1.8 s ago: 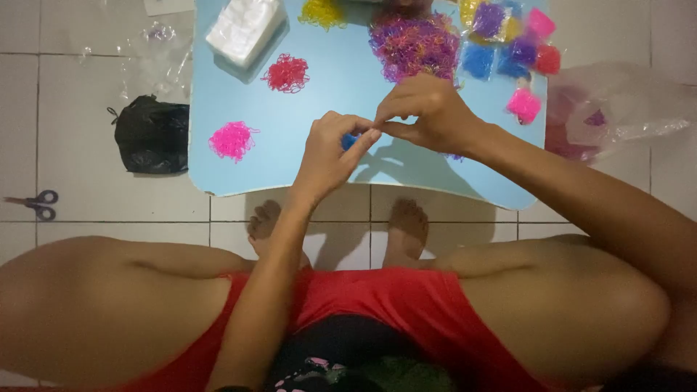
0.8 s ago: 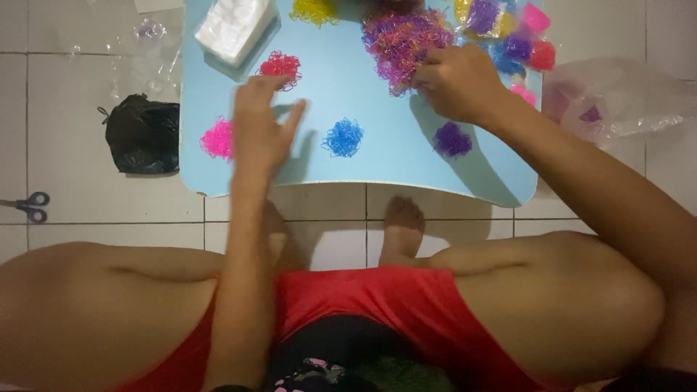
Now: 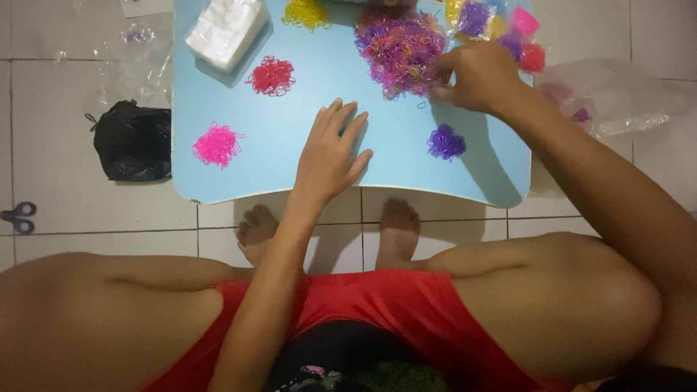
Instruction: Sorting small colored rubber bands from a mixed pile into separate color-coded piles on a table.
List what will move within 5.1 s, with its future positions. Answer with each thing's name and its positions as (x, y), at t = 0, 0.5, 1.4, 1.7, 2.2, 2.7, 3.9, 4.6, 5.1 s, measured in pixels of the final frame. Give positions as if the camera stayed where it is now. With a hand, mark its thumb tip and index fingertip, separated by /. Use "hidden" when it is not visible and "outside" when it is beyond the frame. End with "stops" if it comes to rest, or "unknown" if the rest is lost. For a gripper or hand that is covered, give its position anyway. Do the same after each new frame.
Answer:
left hand: (366, 154)/(364, 116) (368, 154)/(364, 116) (367, 155)/(363, 117) (376, 136)/(369, 112) (334, 106)/(330, 112) (278, 96)/(277, 86) (372, 157)/(370, 117) stops
right hand: (442, 86)/(442, 78) (432, 88)/(429, 81) (410, 97)/(414, 93) (387, 121)/(389, 122) (376, 124)/(369, 99) (396, 105)/(387, 86) (410, 110)/(414, 112) (401, 85)/(408, 80) (404, 83)/(405, 81)

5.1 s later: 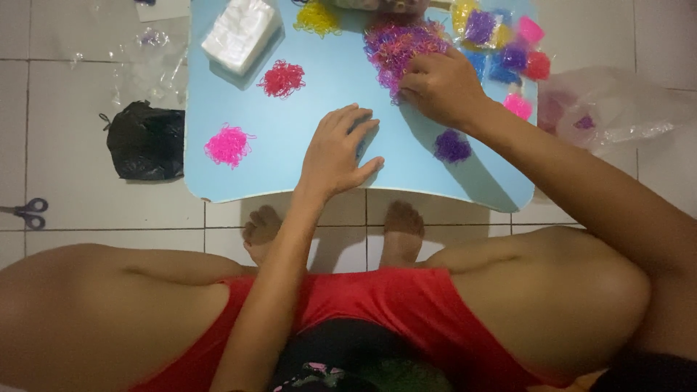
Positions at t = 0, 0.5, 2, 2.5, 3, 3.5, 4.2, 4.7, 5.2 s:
left hand: (378, 161)/(377, 123) (368, 129)/(365, 108) (340, 86)/(341, 66) (344, 163)/(330, 107) (359, 153)/(347, 101) (367, 158)/(366, 117) (349, 140)/(342, 107) (362, 147)/(355, 126) (363, 148)/(355, 124)
right hand: (407, 88)/(408, 86) (382, 108)/(383, 110) (423, 85)/(421, 86) (430, 92)/(428, 89) (420, 101)/(425, 101) (404, 97)/(393, 91) (414, 105)/(407, 103) (437, 90)/(425, 92) (428, 94)/(414, 92)

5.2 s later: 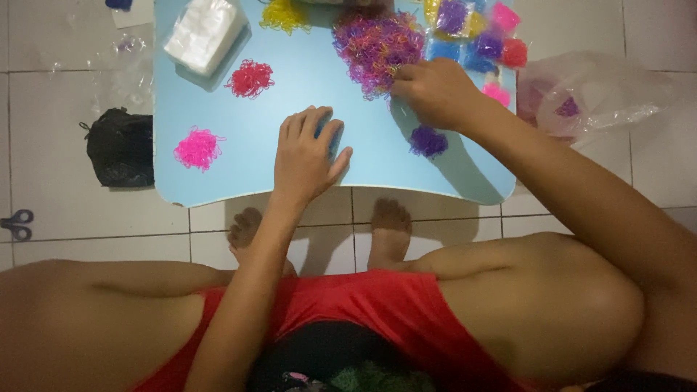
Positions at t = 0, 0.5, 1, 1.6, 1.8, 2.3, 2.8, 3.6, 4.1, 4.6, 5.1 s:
small pink rubber band: hidden hidden hidden (399, 102) (399, 102) (396, 108) (371, 119) hidden hidden hidden hidden
left hand: (347, 149)/(337, 125) (346, 148)/(338, 126) (346, 147)/(338, 126) (348, 147)/(340, 125) (348, 148)/(339, 126) (352, 148)/(344, 126) (357, 145)/(347, 120) (215, 133)/(211, 144) (296, 123)/(278, 99) (355, 155)/(344, 114) (357, 154)/(347, 115)
right hand: (413, 90)/(399, 88) (403, 98)/(406, 98) (410, 99)/(416, 90) (438, 112)/(426, 99) (420, 108)/(414, 105) (403, 112)/(406, 107) (379, 123)/(373, 111) (392, 100)/(386, 94) (417, 82)/(411, 75) (407, 88)/(408, 81) (392, 85)/(385, 78)

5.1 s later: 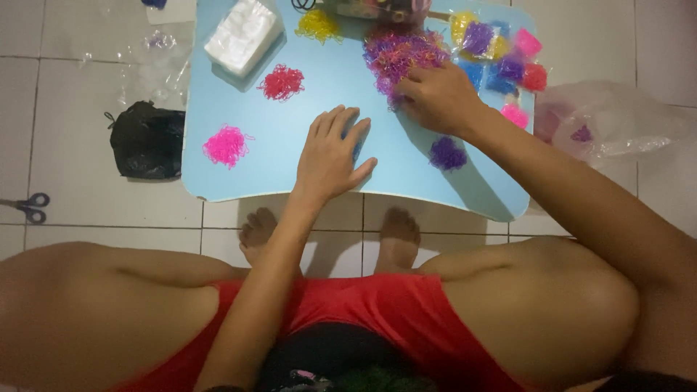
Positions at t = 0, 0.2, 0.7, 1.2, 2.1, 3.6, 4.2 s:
left hand: (371, 159)/(364, 121) (373, 160)/(366, 123) (373, 161)/(368, 123) (373, 161)/(368, 123) (376, 162)/(369, 124) (372, 149)/(365, 109) (370, 146)/(362, 106)
right hand: (409, 97)/(403, 90) (405, 93)/(406, 85) (411, 81)/(411, 79) (393, 87)/(397, 80) (405, 65)/(404, 57) (424, 81)/(422, 77) (419, 85)/(418, 68)

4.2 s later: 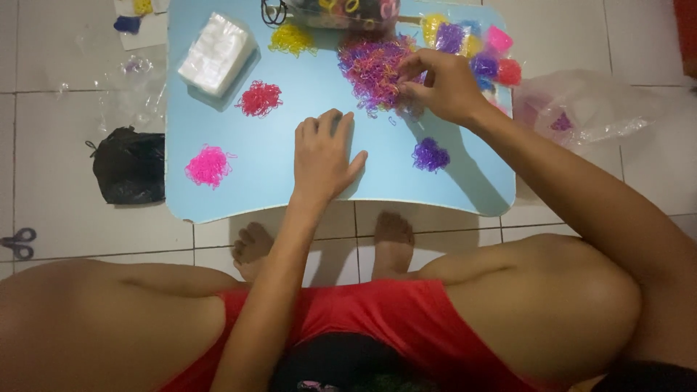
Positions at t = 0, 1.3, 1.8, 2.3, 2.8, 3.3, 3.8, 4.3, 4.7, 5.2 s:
small red rubber band: hidden (364, 123) (366, 124) (379, 121) (379, 126) (373, 124) hidden hidden hidden hidden
left hand: (360, 152)/(348, 114) (360, 124)/(362, 124) (369, 126)/(367, 122) (374, 121)/(374, 122) (378, 125)/(378, 125) (376, 127)/(374, 128) (248, 101)/(246, 93) (337, 128)/(336, 110) (339, 128)/(336, 110) (348, 124)/(343, 102)
right hand: (403, 89)/(401, 72) (372, 135)/(365, 119) (371, 128)/(372, 109) (384, 121)/(384, 111) (382, 131)/(383, 124) (375, 129)/(375, 119) (387, 100)/(383, 96) (395, 101)/(389, 96) (391, 104)/(391, 101) (376, 100)/(369, 95)

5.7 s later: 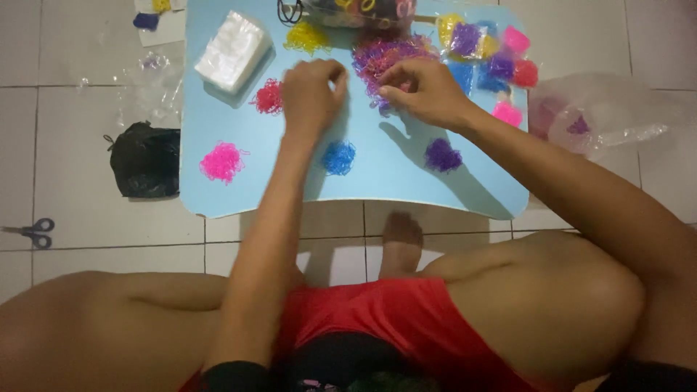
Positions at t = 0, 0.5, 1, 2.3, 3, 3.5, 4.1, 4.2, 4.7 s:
small blue rubber band: hidden hidden hidden hidden (384, 117) (384, 117) (377, 123) (361, 140) hidden
left hand: (342, 76)/(342, 75) (335, 91)/(343, 85) (365, 109)/(364, 91) (377, 109)/(367, 90) (381, 106)/(375, 93) (378, 96)/(375, 95) (372, 96)/(372, 92) stops
right hand: (384, 94)/(384, 88) (401, 100)/(396, 94) (402, 100)/(398, 98) (388, 106)/(393, 102) (395, 96)/(397, 93) (392, 96)/(394, 89) (386, 119)/(385, 117) (371, 140)/(364, 137) (384, 123)/(371, 115)

